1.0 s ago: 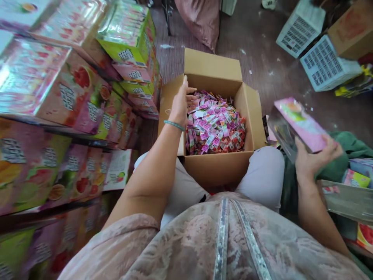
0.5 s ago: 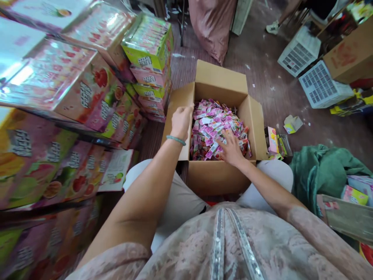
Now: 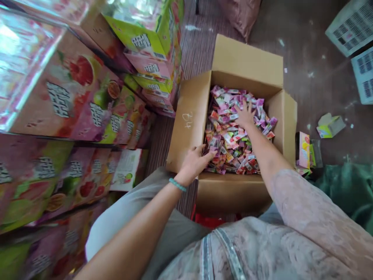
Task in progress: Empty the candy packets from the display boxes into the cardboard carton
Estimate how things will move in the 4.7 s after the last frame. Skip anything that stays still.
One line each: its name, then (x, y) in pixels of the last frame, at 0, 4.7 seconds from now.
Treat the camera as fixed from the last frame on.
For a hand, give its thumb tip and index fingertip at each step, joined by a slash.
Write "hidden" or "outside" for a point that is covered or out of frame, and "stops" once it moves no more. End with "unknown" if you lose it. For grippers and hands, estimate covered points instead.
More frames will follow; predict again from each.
brown cardboard carton: (236, 128) (223, 144)
heap of small candy packets: (238, 131) (229, 151)
left hand: (213, 150)/(207, 145) (194, 150)/(184, 136)
right hand: (235, 121)/(235, 107) (251, 160)/(254, 163)

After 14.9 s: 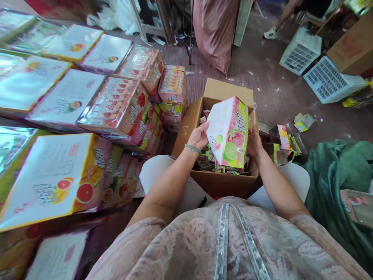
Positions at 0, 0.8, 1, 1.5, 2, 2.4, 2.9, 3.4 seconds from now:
green guava display box: (228, 132) (247, 128) (277, 130) hidden hidden hidden hidden hidden
yellow-pink grapefruit display box: (173, 84) (173, 84) (173, 84) (173, 84) (173, 84) (173, 84) (173, 84) (187, 89)
heap of small candy packets: (209, 159) (209, 159) (209, 159) (209, 159) (221, 135) (221, 137) (203, 142) (203, 142)
left hand: (210, 123)/(211, 121) (207, 125)/(208, 127) (198, 121)/(198, 125) (187, 118)/(186, 118) (203, 127)/(203, 127) (205, 124)/(204, 124) (192, 117)/(188, 120) (169, 111)/(165, 113)
right hand: (252, 122)/(242, 128) (268, 140)/(250, 139) (316, 150)/(300, 146) (256, 166)/(265, 151) (221, 150)/(217, 138) (223, 129)/(225, 123) (178, 83)/(183, 95) (203, 96)/(200, 103)

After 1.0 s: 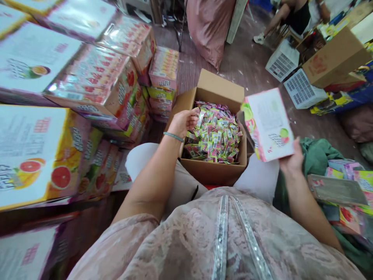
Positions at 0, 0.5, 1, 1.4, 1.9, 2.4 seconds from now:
yellow-pink grapefruit display box: (164, 68) (164, 68) (164, 68) (164, 68) (164, 68) (184, 78)
heap of small candy packets: (213, 134) (213, 134) (216, 127) (215, 129) (200, 131) (200, 131)
left hand: (197, 111)/(196, 114) (186, 107)/(186, 106) (199, 117)/(200, 117) (202, 115)/(201, 115) (191, 106)/(187, 108) (166, 97)/(163, 99)
right hand: (296, 140)/(284, 138) (247, 156)/(255, 143) (212, 143)/(208, 132) (215, 123)/(217, 118) (173, 71)/(176, 84) (200, 88)/(196, 95)

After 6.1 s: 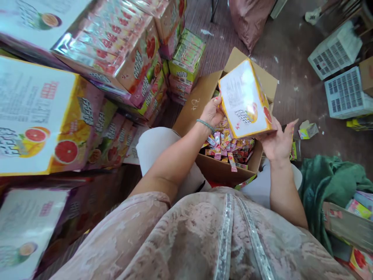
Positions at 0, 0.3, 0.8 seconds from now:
yellow-pink grapefruit display box: (246, 100) (251, 114) (282, 117)
left hand: (224, 94)/(223, 93) (230, 97)/(226, 96) (210, 91)/(210, 94)
right hand: (273, 117)/(259, 113) (255, 132)/(269, 115) (285, 135)/(300, 123)

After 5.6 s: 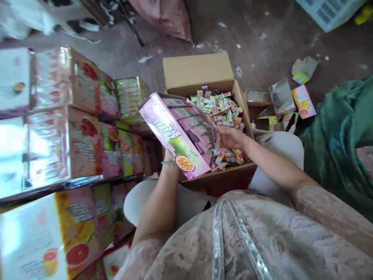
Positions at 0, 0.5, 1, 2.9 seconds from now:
purple passion fruit display box: (181, 134) (196, 125) (187, 123) (242, 87)
right hand: (212, 125)/(212, 130) (215, 101)/(226, 109) (212, 111)/(213, 122) (277, 87)/(262, 86)

